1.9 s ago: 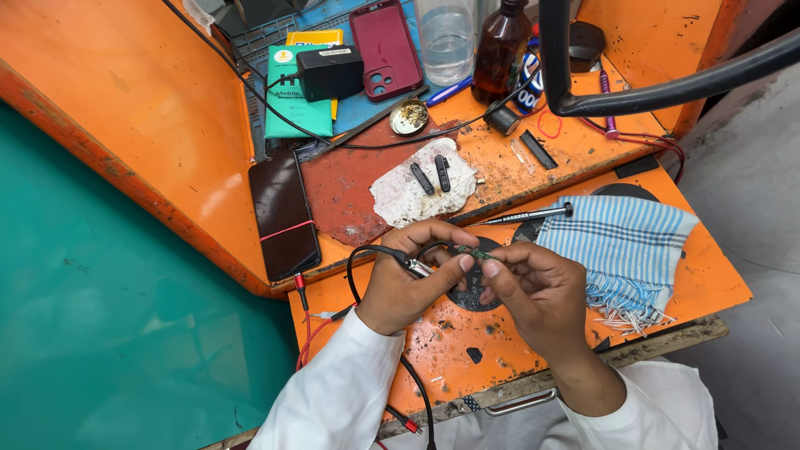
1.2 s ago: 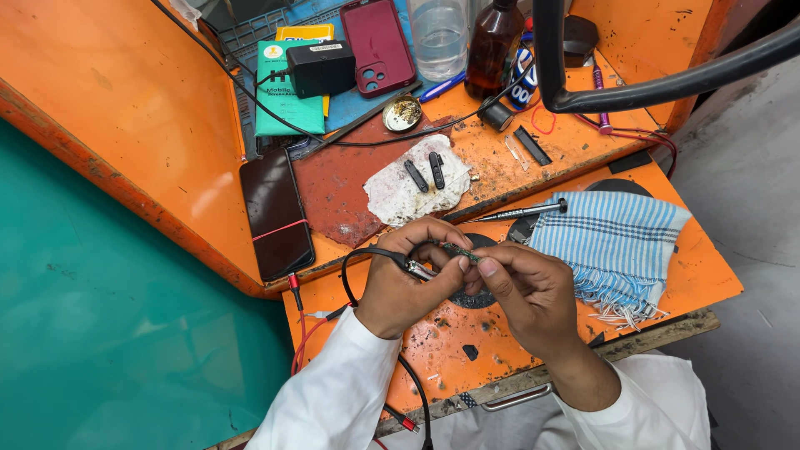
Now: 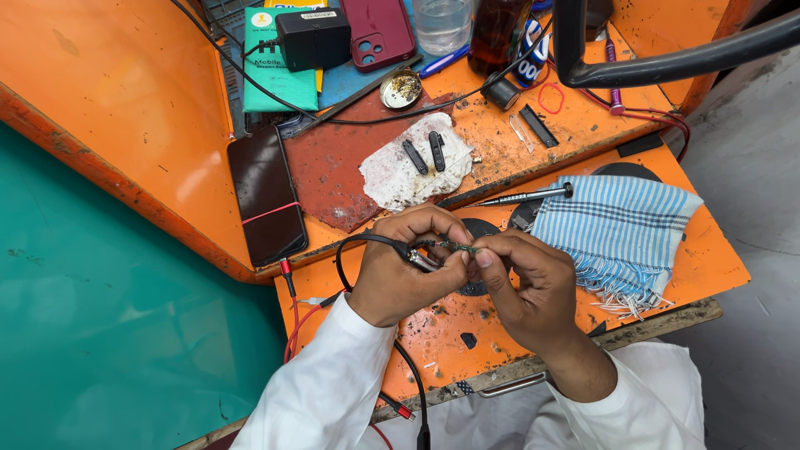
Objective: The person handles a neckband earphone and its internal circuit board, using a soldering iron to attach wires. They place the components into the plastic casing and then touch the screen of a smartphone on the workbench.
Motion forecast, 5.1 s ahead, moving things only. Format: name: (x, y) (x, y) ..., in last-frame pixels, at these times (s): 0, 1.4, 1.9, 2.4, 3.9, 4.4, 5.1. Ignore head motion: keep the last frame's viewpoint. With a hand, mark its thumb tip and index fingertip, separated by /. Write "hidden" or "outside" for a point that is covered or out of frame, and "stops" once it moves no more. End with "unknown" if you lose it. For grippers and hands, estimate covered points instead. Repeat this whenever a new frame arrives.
black neckband earphone: (414, 256) (400, 246) (403, 246) (405, 247) (413, 253) (418, 256) (421, 257)
left hand: (467, 259)/(463, 245) (454, 246)/(452, 236) (456, 247)/(456, 237) (456, 247)/(454, 236) (463, 255)/(461, 245) stops
right hand: (483, 252)/(473, 250) (561, 230)/(511, 224) (564, 225)/(518, 226) (556, 225)/(514, 227) (480, 257)/(486, 235) (477, 252)/(485, 238) (482, 248)/(482, 234)

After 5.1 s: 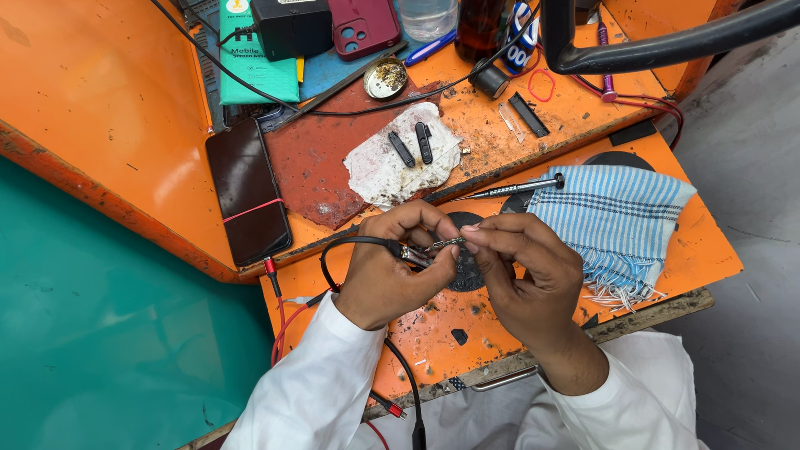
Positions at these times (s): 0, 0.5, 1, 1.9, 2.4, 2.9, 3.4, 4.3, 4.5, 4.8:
left hand: (457, 250)/(452, 240) (452, 249)/(444, 246) (451, 251)/(442, 247) stops
right hand: (471, 242)/(470, 228) (468, 245)/(466, 229) (466, 246)/(466, 231) (482, 256)/(498, 216) (481, 256)/(494, 221) (485, 256)/(494, 222) (497, 251)/(500, 219) stops

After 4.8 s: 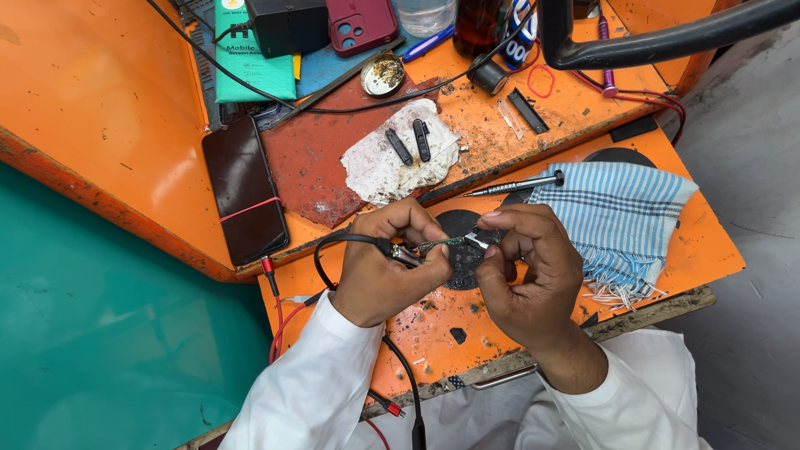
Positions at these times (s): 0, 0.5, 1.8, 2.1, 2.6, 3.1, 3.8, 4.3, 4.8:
black neckband earphone: (396, 251) (396, 286) (400, 280) (407, 281) (408, 278) (399, 270) (406, 361) (462, 386) (462, 386)
small green circuit board: (452, 241) (451, 286) (453, 277) (455, 276) (456, 269) (476, 260) (533, 218) (524, 219) (514, 229)
left hand: (443, 254)/(434, 246) (445, 296)/(433, 278) (444, 287)/(433, 270) (452, 288)/(440, 271) (457, 282)/(445, 268) (464, 272)/(462, 251) (439, 377)/(452, 337) (290, 289)/(258, 287) (275, 268)/(266, 282)
right hand: (490, 248)/(495, 218) (492, 254)/(497, 225) (497, 269)/(497, 234) (469, 284)/(481, 262) (472, 276)/(479, 267) (484, 266)/(495, 249) (544, 222)/(559, 227) (540, 216)/(541, 204) (524, 227)/(523, 215)

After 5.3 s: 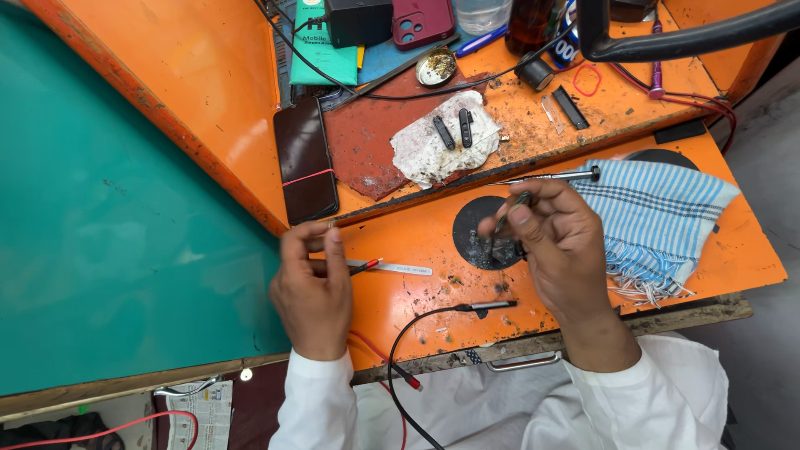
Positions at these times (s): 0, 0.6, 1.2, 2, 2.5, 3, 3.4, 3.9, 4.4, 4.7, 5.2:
small green circuit board: (519, 204) (475, 216) (472, 230) (473, 242) (470, 233) (463, 238) (469, 245) (465, 243) (458, 233) (456, 232) (468, 207)
red charging cable: (330, 228) (459, 238) (455, 241) (454, 249) (446, 248) (452, 249) (457, 255) (457, 256) (449, 249) (443, 249) (332, 242)
left hand: (334, 232)/(326, 233) (457, 245)/(453, 224) (450, 245)/(448, 231) (447, 248)/(447, 244) (450, 245)/(449, 242) (458, 252)/(454, 247) (461, 259)/(458, 253) (461, 261)/(458, 257) (452, 251)/(448, 238) (453, 250)/(452, 238) (331, 245)/(325, 238)
right hand: (522, 210)/(519, 194) (479, 227)/(475, 206) (480, 238)/(473, 219) (480, 249)/(476, 229) (482, 232)/(478, 219) (477, 233)/(477, 203) (478, 219)/(475, 207) (477, 216)/(486, 203) (457, 240)/(463, 230) (460, 240)/(462, 237) (478, 221)/(475, 203)

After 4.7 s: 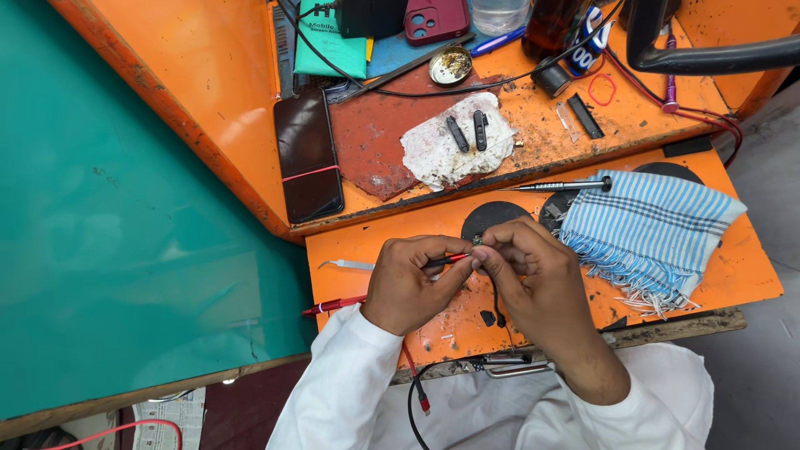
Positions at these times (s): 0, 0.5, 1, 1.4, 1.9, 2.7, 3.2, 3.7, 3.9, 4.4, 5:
black neckband earphone: (498, 359) (498, 359) (498, 359) (498, 359) (498, 359) (498, 359) (498, 359) (498, 359) (498, 359) (498, 359) (382, 307)
small green circuit board: (478, 243) (489, 217) (497, 222) (496, 223) (499, 227) (493, 229) (490, 229) (490, 231) (490, 231) (469, 242) (291, 191)
red charging cable: (458, 257) (343, 247) (331, 246) (332, 247) (333, 245) (332, 243) (317, 232) stops
left hand: (474, 262)/(472, 249) (346, 251)/(339, 243) (336, 253)/(327, 244) (334, 255)/(327, 244) (334, 253)/(326, 243) (335, 251)/(327, 239) (323, 238)/(313, 233) (320, 233)/(311, 232) (321, 233)/(314, 232) (325, 231)/(300, 202) (328, 230)/(315, 220)
right hand: (481, 251)/(483, 248) (500, 232)/(496, 213) (504, 235)/(499, 221) (506, 235)/(500, 224) (507, 236)/(501, 226) (504, 236)/(499, 228) (501, 238)/(497, 228) (500, 239)/(496, 230) (500, 239)/(496, 230) (474, 244)/(473, 231) (299, 198)/(298, 185)

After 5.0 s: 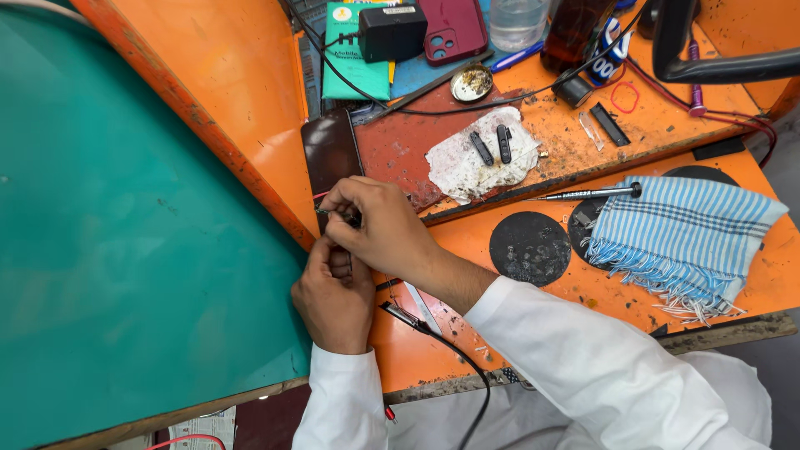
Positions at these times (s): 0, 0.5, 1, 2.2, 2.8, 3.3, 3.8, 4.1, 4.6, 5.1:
black neckband earphone: (412, 321) (410, 321) (413, 323) (415, 322) (420, 304) (421, 305) (421, 309) (420, 308) (418, 253) (412, 246)
small green circuit board: (325, 211) (327, 210) (331, 213) (333, 215) (332, 200) (336, 200) (340, 201) (339, 203) (338, 130) hidden
black smartphone with rubber band: (332, 156) (332, 156) (332, 156) (332, 156) (332, 156) (332, 156) (332, 156) (332, 156) (340, 191) (339, 192)
left hand: (359, 247)/(347, 238) (358, 245)/(340, 229) (358, 248)/(336, 233) (361, 251)/(336, 237) (360, 250)/(350, 256) (359, 248)/(352, 258) (359, 242)/(355, 251) (358, 240)/(352, 248) (363, 264)/(352, 267) (361, 265)/(356, 277)
right hand: (332, 217)/(331, 205) (338, 215)/(338, 209) (342, 217)/(340, 211) (343, 222)/(340, 215) (344, 208)/(344, 197) (348, 208)/(345, 196) (352, 212)/(348, 198) (351, 209)/(348, 197) (345, 148)/(344, 138) (346, 145)/(338, 138)

